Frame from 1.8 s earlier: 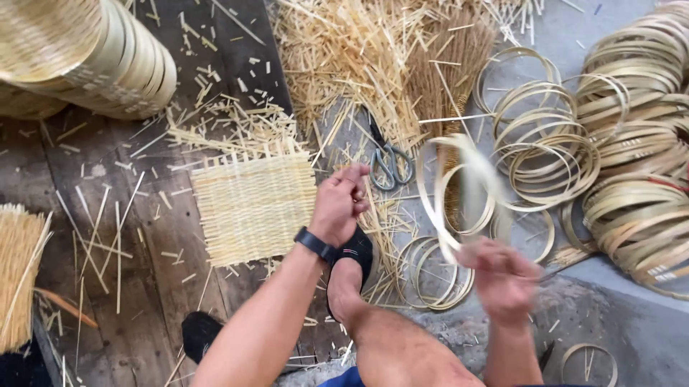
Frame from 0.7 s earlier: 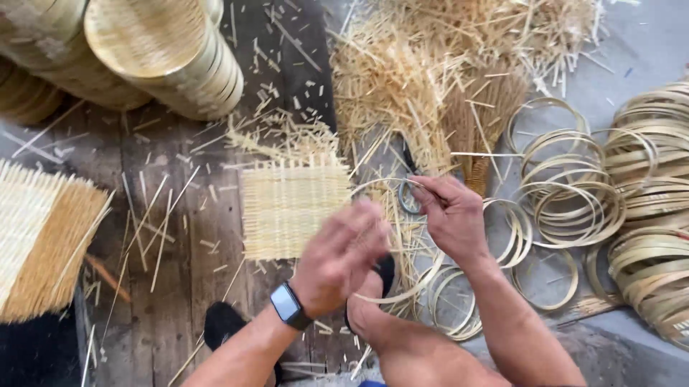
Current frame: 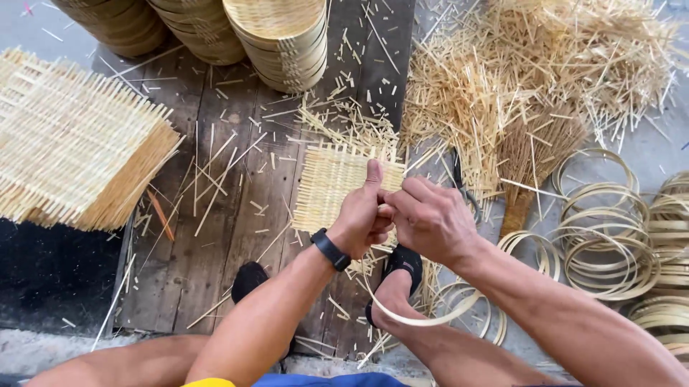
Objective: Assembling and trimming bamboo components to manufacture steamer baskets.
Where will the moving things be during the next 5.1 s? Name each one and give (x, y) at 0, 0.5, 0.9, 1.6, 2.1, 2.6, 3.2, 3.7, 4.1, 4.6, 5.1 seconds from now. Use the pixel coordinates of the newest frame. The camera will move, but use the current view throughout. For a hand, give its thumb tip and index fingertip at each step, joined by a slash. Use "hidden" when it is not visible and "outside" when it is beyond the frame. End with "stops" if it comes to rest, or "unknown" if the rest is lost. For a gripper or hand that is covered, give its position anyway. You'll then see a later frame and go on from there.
thin bamboo hoop: (420, 263) (383, 194) (376, 201) (347, 192) (343, 189) (345, 194) (342, 201) (351, 196) (343, 194) (342, 200) (345, 188)
woven bamboo mat: (339, 193) (339, 193) (339, 193) (339, 193) (339, 193) (339, 193) (339, 193) (353, 187) (342, 192) (342, 195) (347, 188)
left hand: (369, 162)/(382, 208) (328, 143)/(338, 158) (333, 137)/(329, 158) (309, 183)/(306, 177) (306, 183)/(302, 176) (306, 188)/(302, 183) (305, 194)/(300, 191) (345, 154)/(351, 149) (339, 162)/(343, 165) (337, 160)/(338, 163) (353, 178)/(345, 166)
right hand: (398, 205)/(391, 197) (452, 157)/(427, 165) (427, 163)/(420, 185) (382, 195)/(387, 191) (382, 192)/(387, 189) (383, 197)/(389, 193) (383, 198)/(388, 195) (322, 228)/(326, 189) (350, 195)/(343, 171) (355, 157)/(356, 164) (512, 209)/(511, 217)

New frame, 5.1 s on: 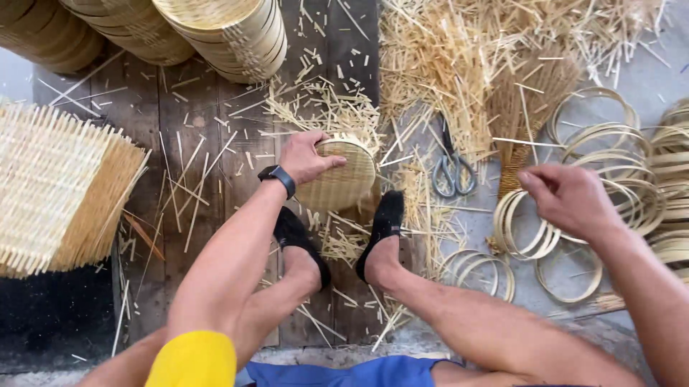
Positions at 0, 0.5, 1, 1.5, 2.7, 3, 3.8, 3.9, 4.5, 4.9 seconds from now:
woven bamboo mat: (336, 177) (353, 153) (400, 168) (384, 186) (351, 154) (349, 160) hidden hidden hidden hidden
round dark wooden mold: hidden (340, 186) (356, 170) (342, 185) (350, 189) (350, 198) (351, 193) stops
large metal scissors: (451, 159) (461, 157) (451, 157) (432, 185) (404, 185) (402, 182) (402, 180) (401, 182) (399, 179) (404, 184)
left hand: (344, 164)/(333, 152) (324, 212)/(323, 197) (373, 193)/(365, 150) (365, 202)/(345, 163) (365, 211)/(370, 176) (357, 219)/(374, 189) (365, 216)/(347, 164) stops
right hand: (518, 181)/(519, 188) (455, 187)/(472, 172) (439, 190)/(456, 176) (407, 203)/(412, 201) (410, 193)/(429, 185) (406, 196)/(426, 181) (409, 197)/(426, 185) (403, 200)/(426, 185) (401, 196)/(423, 176) (408, 199)/(426, 191)

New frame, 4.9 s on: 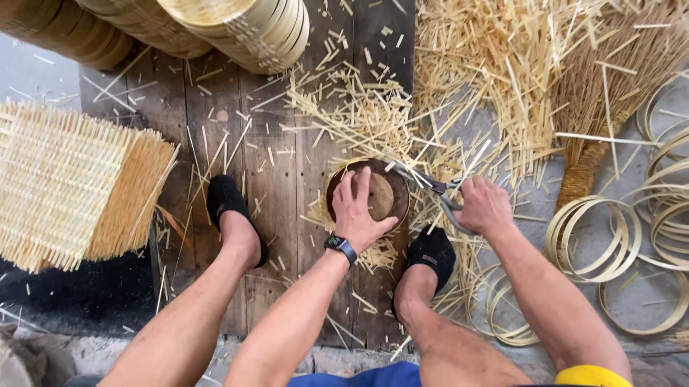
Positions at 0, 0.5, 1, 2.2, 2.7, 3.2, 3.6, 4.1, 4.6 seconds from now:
large metal scissors: (438, 188) (435, 184) (434, 184) (428, 181) (432, 178) (493, 156) stops
left hand: (388, 221)/(373, 169) (391, 218)/(368, 167) (389, 221)/(383, 173) (385, 226)/(388, 175) (380, 226)/(392, 183) (370, 164)/(359, 142) (388, 162)/(384, 159) (339, 183)/(337, 182) (339, 194)/(344, 194)
right hand: (444, 203)/(466, 194) (443, 200)/(465, 184) (440, 196)/(461, 185) (438, 194)/(461, 180) (445, 193)/(461, 176) (487, 190)/(519, 175) (412, 192)/(414, 190) (414, 208)/(414, 208) (418, 203)/(415, 203)

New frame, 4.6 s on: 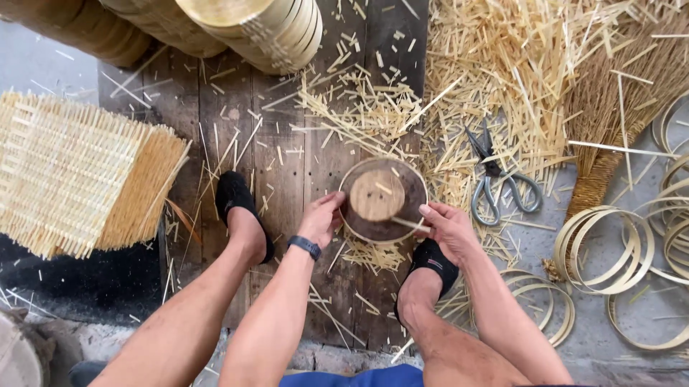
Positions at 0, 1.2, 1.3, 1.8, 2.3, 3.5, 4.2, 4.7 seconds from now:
woven bamboo mat: hidden (371, 175) (362, 175) (346, 168) outside outside stops
round dark wooden mold: (382, 200) (399, 188) (419, 189) (447, 199) (393, 193) (372, 173) hidden hidden
woven bamboo mat: hidden hidden hidden (44, 165) (44, 165) (27, 161) (386, 183) (381, 181)
left hand: (342, 196)/(347, 196) (344, 166)/(348, 160) (327, 155)/(336, 158) (382, 198)/(377, 175) (249, 7)/(264, 0) (117, 193)/(71, 165) (360, 230)/(388, 210) (344, 186)/(339, 177)
right hand: (420, 208)/(417, 208) (411, 201)/(416, 186) (446, 199)/(427, 190) (471, 217)/(457, 204) (442, 199)/(426, 205) (416, 197)/(410, 206) (456, 182)/(436, 182) (420, 193)/(426, 184)

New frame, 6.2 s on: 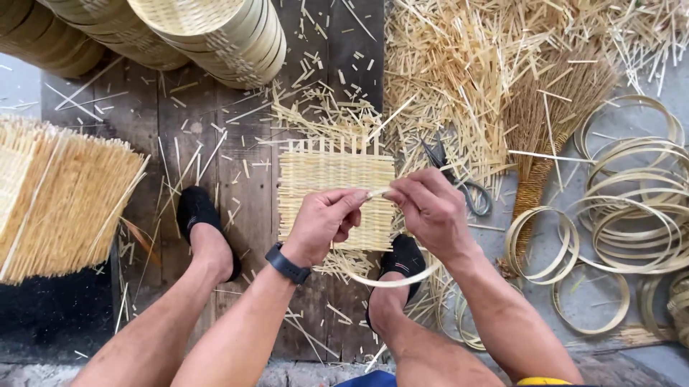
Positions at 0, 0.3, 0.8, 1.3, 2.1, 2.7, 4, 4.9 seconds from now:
thin bamboo hoop: (388, 238) (376, 261) (354, 202) (353, 226) (339, 198) (338, 196) (336, 210) (338, 197)
left hand: (358, 191)/(368, 199) (347, 164)/(354, 214) (292, 171)/(309, 179) (314, 178)/(308, 198) (296, 192)/(294, 184) (299, 193)/(294, 187) (310, 179)/(308, 168) (331, 160)/(339, 162)
right hand: (389, 200)/(392, 186) (366, 214)/(357, 206) (420, 179)/(395, 190) (402, 178)/(408, 203) (379, 198)/(386, 190) (381, 192)/(386, 187) (338, 234)/(345, 185) (347, 163)/(343, 158)

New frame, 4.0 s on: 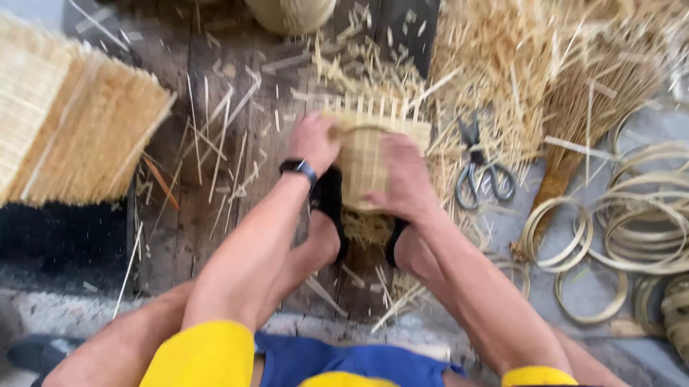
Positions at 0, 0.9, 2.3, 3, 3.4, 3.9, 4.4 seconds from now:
round dark wooden mold: hidden hidden (360, 163) (374, 149) (370, 151) (377, 153) (377, 158)
large metal scissors: (478, 161) (478, 161) (463, 159) (493, 171) (433, 171) (427, 158) (431, 160)
woven bamboo mat: (368, 159) (371, 145) (390, 132) (358, 124) (347, 127) (364, 118) (377, 115)
thin bamboo hoop: (366, 168) (369, 154) hidden hidden hidden hidden hidden
left hand: (342, 132)/(341, 120) (367, 115)/(373, 118) (334, 198)/(345, 191) (381, 179)/(389, 131) (376, 187)/(388, 135) (393, 182)/(378, 129) (380, 187)/(386, 133)
right hand: (366, 192)/(380, 142) (384, 119)/(380, 114) (458, 194)/(481, 181) (454, 200)/(456, 205) (414, 199)/(419, 205) (436, 176)/(452, 166) (440, 174)/(452, 168)

